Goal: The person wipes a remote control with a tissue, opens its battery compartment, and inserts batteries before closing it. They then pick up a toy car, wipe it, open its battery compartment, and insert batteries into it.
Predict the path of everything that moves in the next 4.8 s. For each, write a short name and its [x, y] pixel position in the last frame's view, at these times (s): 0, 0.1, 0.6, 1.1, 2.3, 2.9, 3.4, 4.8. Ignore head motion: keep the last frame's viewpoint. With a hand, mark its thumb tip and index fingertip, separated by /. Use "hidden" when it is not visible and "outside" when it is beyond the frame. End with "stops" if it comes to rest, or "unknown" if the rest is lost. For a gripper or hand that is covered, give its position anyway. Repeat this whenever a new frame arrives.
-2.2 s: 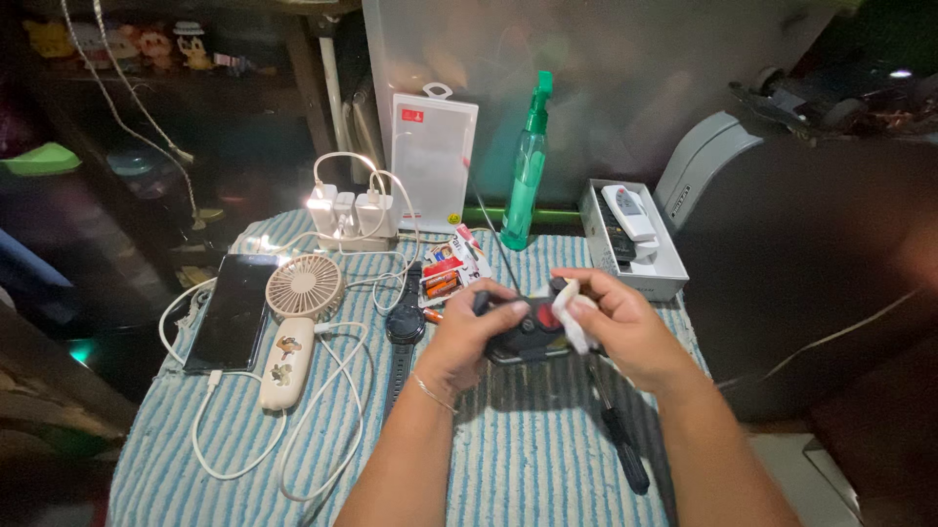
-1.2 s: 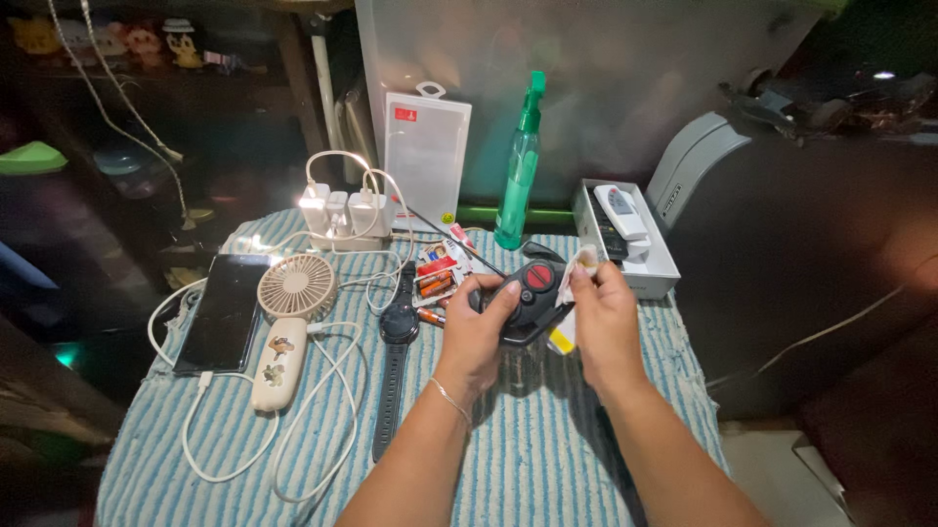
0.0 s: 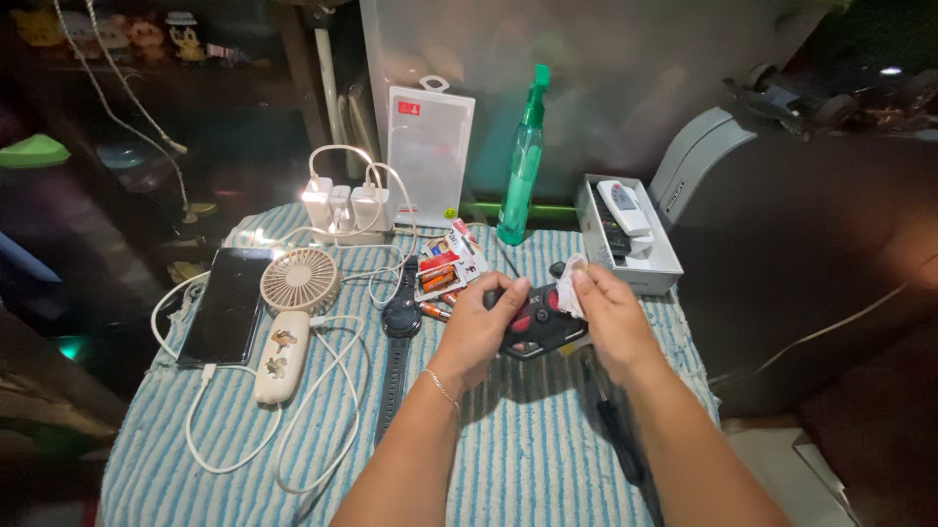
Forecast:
black RC remote controller with red buttons and antenna: [538, 318] [535, 318] [529, 313] [519, 335] [533, 281] [538, 283] [538, 293] [495, 290]
white and yellow wiping tissue: [570, 290] [568, 289] [599, 281] [553, 314] [633, 277] [609, 294] [580, 273] [523, 291]
left hand: [526, 285]/[522, 302] [526, 288]/[523, 298] [494, 276]/[504, 283] [497, 272]/[512, 296] [537, 313]/[527, 269] [538, 308]/[532, 269] [542, 305]/[541, 273] [461, 274]/[493, 254]
right hand: [574, 274]/[553, 282] [576, 274]/[557, 281] [640, 268]/[603, 258] [554, 299]/[542, 293] [683, 248]/[645, 231] [613, 284]/[612, 276] [580, 291]/[577, 265] [530, 320]/[524, 310]

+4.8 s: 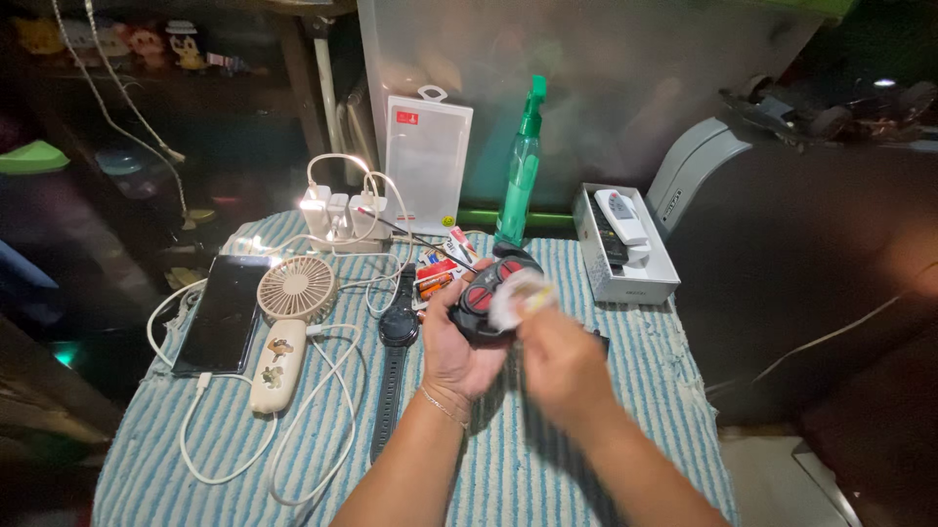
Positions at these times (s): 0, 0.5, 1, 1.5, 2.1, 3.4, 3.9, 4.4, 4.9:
black RC remote controller with red buttons and antenna: [491, 297] [491, 293] [501, 291] [509, 301] [512, 316] [564, 298] [533, 304] [536, 294] [560, 277]
white and yellow wiping tissue: [519, 299] [523, 296] [522, 316] [566, 293] [544, 293] [618, 317] [556, 265] [549, 288] [518, 294]
left hand: [457, 281]/[490, 261] [451, 284]/[479, 262] [466, 281]/[482, 271] [473, 293]/[492, 269] [503, 281]/[526, 292] [562, 317]/[538, 296] [546, 308]/[536, 271] [549, 316]/[534, 277] [540, 300]/[552, 284]
right hand: [525, 328]/[519, 317] [531, 328]/[517, 302] [521, 346]/[512, 332] [574, 311]/[565, 289] [552, 338]/[536, 299] [628, 298]/[616, 287] [568, 304]/[555, 270] [566, 313]/[548, 293] [528, 336]/[510, 304]

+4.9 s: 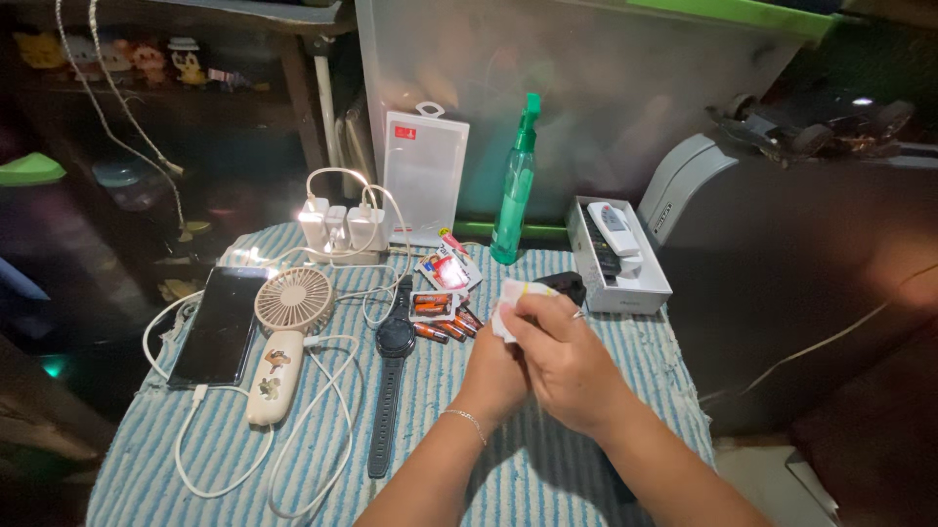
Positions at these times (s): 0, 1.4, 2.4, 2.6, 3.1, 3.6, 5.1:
black RC remote controller with red buttons and antenna: [557, 290] [539, 301] [523, 306] [534, 308] [534, 308] [526, 310] [500, 303]
white and yellow wiping tissue: [517, 306] [583, 257] [559, 280] [581, 267] [608, 275] [565, 284] [543, 300]
left hand: [538, 312]/[550, 297] [471, 285]/[532, 269] [489, 291]/[532, 282] [498, 296]/[539, 284] [497, 296]/[539, 286] [501, 299]/[535, 290] [496, 289]/[506, 276]
right hand: [526, 346]/[510, 315] [606, 270]/[589, 252] [575, 281]/[564, 266] [592, 267]/[578, 274] [613, 266]/[588, 248] [560, 276]/[557, 268] [550, 310]/[534, 284]

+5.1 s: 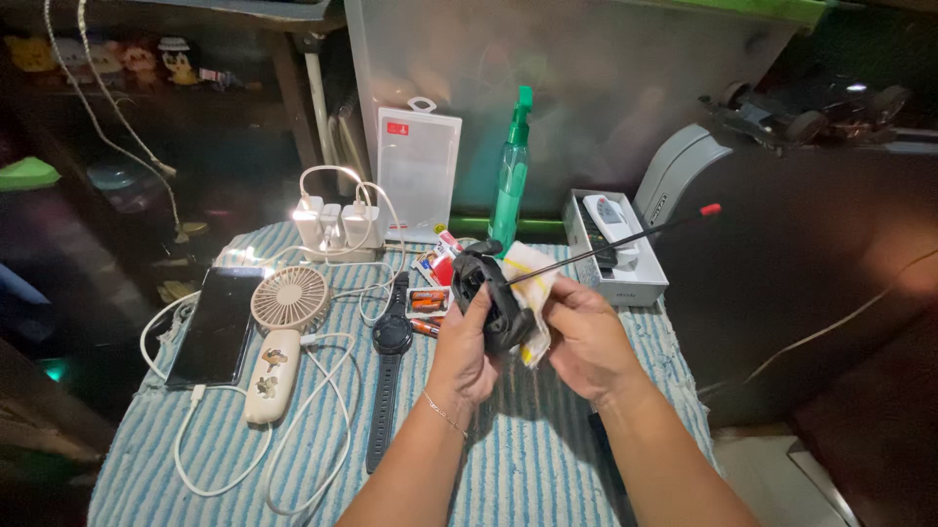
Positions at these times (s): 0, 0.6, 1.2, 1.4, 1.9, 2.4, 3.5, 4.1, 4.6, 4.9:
black RC remote controller with red buttons and antenna: [490, 299] [488, 299] [476, 294] [477, 285] [484, 286] [472, 287] [518, 338] [525, 356] stops
white and yellow wiping tissue: [532, 294] [608, 278] [714, 263] [623, 289] [618, 305] [626, 325] [573, 323] [604, 286] [528, 286] [534, 288]
small black battery cover: [575, 346] [575, 346] [575, 346] [575, 346] [575, 346] [575, 346] [591, 326] [521, 292] [516, 297] [512, 300]
left hand: [485, 285]/[495, 271] [493, 293]/[491, 279] [454, 283]/[462, 266] [445, 284]/[469, 261] [444, 280]/[479, 254] [428, 281]/[466, 255] [501, 314]/[483, 284] [508, 300]/[509, 304] [519, 308]/[529, 290] [521, 313]/[534, 294]
right hand: [539, 303]/[523, 279] [622, 255]/[615, 241] [726, 250]/[735, 226] [638, 271]/[633, 251] [630, 263]/[623, 264] [619, 292]/[620, 293] [607, 328]/[600, 332] [615, 283]/[615, 284] [538, 330]/[518, 290] [537, 325]/[527, 284]

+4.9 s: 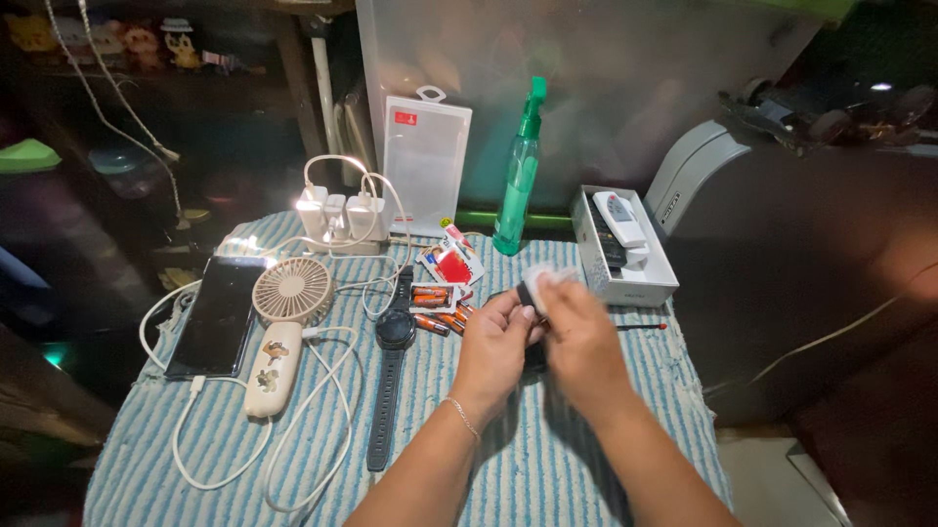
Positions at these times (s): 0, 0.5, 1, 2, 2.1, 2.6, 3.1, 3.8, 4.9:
white and yellow wiping tissue: [547, 284] [551, 279] [548, 288] [593, 314] [583, 321] [555, 316] [572, 321] [562, 293] [555, 290]
left hand: [531, 309]/[545, 290] [532, 305]/[545, 284] [529, 301]/[547, 284] [513, 296]/[527, 281] [516, 297]/[530, 284] [515, 298]/[524, 287] [519, 301]/[534, 292] [535, 305]/[550, 293] [524, 303]/[543, 287]
right hand: [549, 322]/[540, 279] [554, 320]/[537, 274] [554, 324]/[534, 285] [616, 292]/[592, 284] [593, 307]/[578, 289] [564, 329]/[588, 267] [582, 310]/[579, 295] [557, 310]/[556, 289] [561, 321]/[553, 290]

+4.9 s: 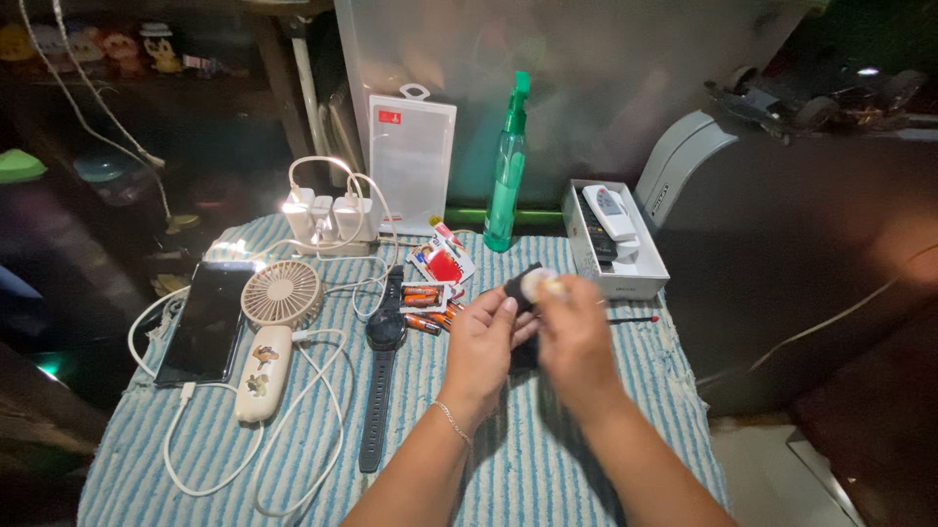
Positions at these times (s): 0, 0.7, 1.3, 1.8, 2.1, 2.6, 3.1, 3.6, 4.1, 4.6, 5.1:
white and yellow wiping tissue: [541, 285] [531, 285] [553, 271] [560, 288] [527, 294] [568, 287] [547, 286] [584, 265] [529, 292] [519, 303] [519, 307]
left hand: [511, 300]/[530, 283] [519, 302]/[531, 277] [519, 305]/[531, 281] [488, 294]/[486, 266] [493, 295]/[524, 282] [486, 289]/[503, 276] [517, 308]/[529, 296] [498, 301]/[506, 282] [504, 318]/[523, 302] [514, 320]/[525, 306] [514, 319]/[525, 298]
right hand: [548, 316]/[539, 285] [540, 310]/[528, 284] [553, 295]/[545, 267] [567, 288]/[561, 274] [529, 317]/[519, 295] [564, 299]/[564, 282] [547, 298]/[544, 282] [584, 283]/[579, 266] [534, 308]/[527, 290] [531, 318]/[521, 299] [528, 321]/[513, 303]

